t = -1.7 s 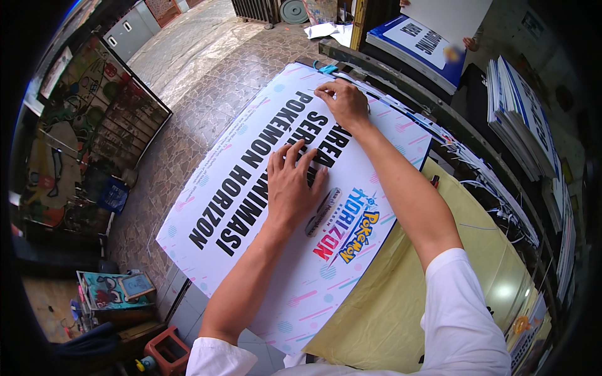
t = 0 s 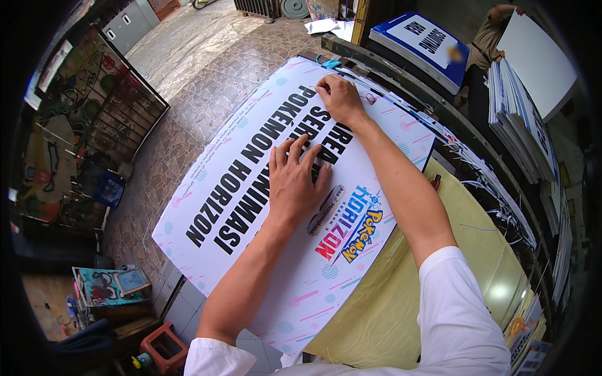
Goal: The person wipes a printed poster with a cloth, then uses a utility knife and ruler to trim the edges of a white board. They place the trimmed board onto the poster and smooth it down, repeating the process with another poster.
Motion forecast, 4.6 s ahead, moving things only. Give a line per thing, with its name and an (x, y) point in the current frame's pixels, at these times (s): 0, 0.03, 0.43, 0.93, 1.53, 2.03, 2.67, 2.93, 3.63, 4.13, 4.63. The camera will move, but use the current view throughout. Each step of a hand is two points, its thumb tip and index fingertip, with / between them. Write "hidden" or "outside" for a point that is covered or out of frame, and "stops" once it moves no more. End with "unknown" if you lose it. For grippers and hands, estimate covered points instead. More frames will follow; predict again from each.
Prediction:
thin metal needle with looped end: (315, 86) (315, 87) (316, 86) (398, 196) (451, 306) (445, 323) (445, 323) (445, 323) hidden hidden hidden
black cloth: hidden hidden hidden hidden (469, 333) (466, 322) (461, 317) (411, 290) (394, 267) stops
left hand: (325, 168)/(317, 148) (325, 168)/(317, 148) (325, 168)/(317, 147) (325, 168)/(317, 148) (307, 154)/(302, 139) (311, 154)/(304, 137) (327, 117)/(287, 88) (332, 123)/(293, 91) (315, 116)/(308, 95) (306, 118)/(307, 95) (308, 116)/(302, 94)
right hand: (317, 87)/(321, 87) (317, 87)/(321, 87) (317, 87)/(320, 88) (352, 61)/(354, 64) (447, 308)/(449, 307) (477, 329)/(483, 329) (466, 320)/(476, 307) (423, 281)/(434, 268) (320, 133)/(317, 118) (323, 116)/(318, 103) (317, 107)/(348, 88)

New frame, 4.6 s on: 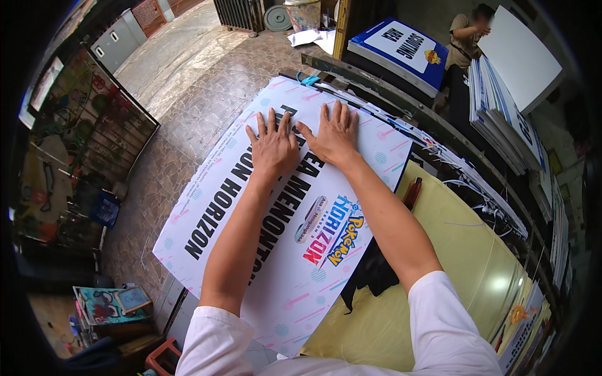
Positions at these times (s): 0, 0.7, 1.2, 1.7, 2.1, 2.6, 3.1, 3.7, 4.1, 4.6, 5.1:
left hand: (291, 132)/(285, 112) (288, 133)/(275, 113) (287, 134)/(276, 113) (291, 133)/(276, 113) (291, 133)/(277, 113) (292, 133)/(277, 113) (291, 133)/(277, 113) (296, 130)/(278, 111) (304, 131)/(286, 106) stops
right hand: (299, 124)/(328, 103) (293, 140)/(291, 124) (299, 125)/(300, 112) (296, 126)/(304, 99) (299, 131)/(301, 106) (295, 131)/(290, 101) (303, 131)/(331, 108) (291, 125)/(316, 105) (289, 124)/(324, 106) (286, 125)/(319, 106) (289, 127)/(304, 111)

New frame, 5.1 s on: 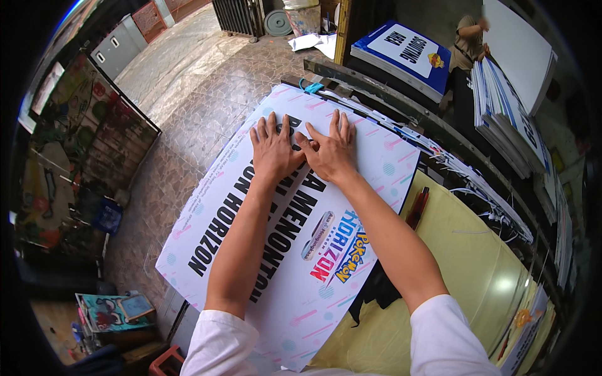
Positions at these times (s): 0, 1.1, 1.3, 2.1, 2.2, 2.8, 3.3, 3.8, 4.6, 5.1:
right hand: (293, 139)/(308, 120) (300, 138)/(300, 121) (303, 129)/(310, 111) (299, 140)/(305, 123) (299, 137)/(305, 119) (297, 134)/(300, 115) (301, 131)/(303, 115) (302, 131)/(308, 110) (306, 124)/(301, 115) (305, 129)/(306, 116)

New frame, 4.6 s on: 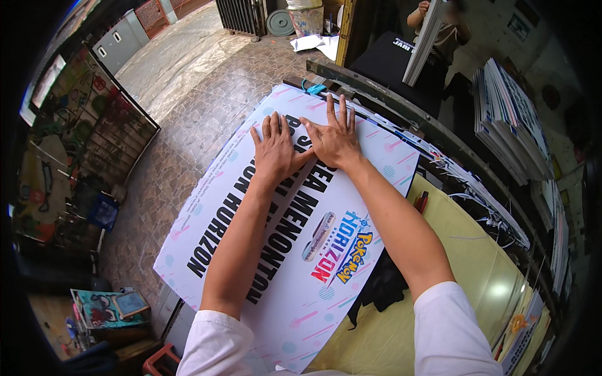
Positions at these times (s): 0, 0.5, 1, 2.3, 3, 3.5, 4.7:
left hand: (316, 149)/(279, 117) (317, 149)/(281, 116) (314, 149)/(281, 116) (330, 162)/(284, 115) (301, 296)/(276, 246) (301, 296)/(276, 243) unknown
right hand: (309, 125)/(303, 116) (307, 130)/(308, 117) (305, 116)/(314, 108) (318, 117)/(326, 94) (312, 109)/(323, 91) (272, 183)/(274, 153) (311, 134)/(312, 116)

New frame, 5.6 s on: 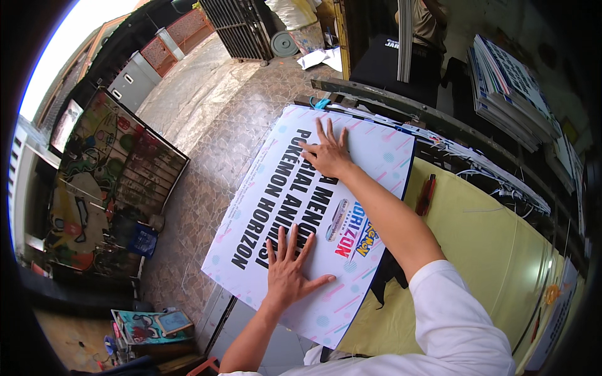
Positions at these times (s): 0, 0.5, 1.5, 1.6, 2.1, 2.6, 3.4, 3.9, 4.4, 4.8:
thin metal needle with looped end: hidden hidden hidden hidden (470, 304) (470, 304) (470, 304) (470, 304) (470, 304) (502, 299)
right hand: (303, 153)/(302, 137) (309, 134)/(333, 114) (352, 181)/(360, 157) (372, 176)/(372, 157) (435, 317)/(437, 305) (440, 325)/(443, 314) (475, 342)/(480, 336) (525, 366)/(520, 371) (528, 354)/(523, 359) unknown

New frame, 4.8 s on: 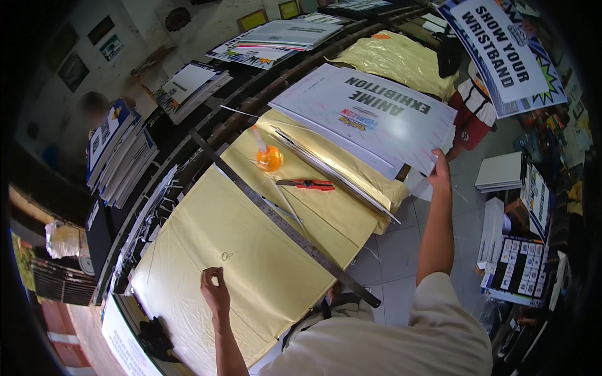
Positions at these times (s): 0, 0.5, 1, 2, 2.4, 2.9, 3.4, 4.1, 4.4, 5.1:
thin metal needle with looped end: (223, 262) (259, 228) (286, 221) hidden hidden hidden hidden hidden hidden hidden
Anime Exhibition poster board with white back: (369, 114) (403, 113) (422, 98) (191, 278) (215, 289) (217, 283) (229, 283) stops
red utility knife: (309, 184) (309, 184) (309, 184) (309, 184) (309, 184) (302, 184) (322, 175) (252, 222) (257, 227) (215, 198)
left hand: (220, 269)/(218, 271) (255, 236)/(251, 232) (280, 219)/(283, 216) (168, 350)/(178, 333) (211, 348)/(196, 346) (246, 293)/(224, 276) (260, 281)/(238, 264) (232, 232)/(215, 220) unknown
right hand: (430, 148)/(427, 146) (450, 166)/(452, 157) (499, 240)/(492, 220) (280, 322)/(262, 321) (296, 331)/(276, 325) (314, 195)/(318, 183) (319, 184)/(328, 169) (253, 229)/(253, 223) (257, 238)/(260, 215) (221, 207)/(219, 191)

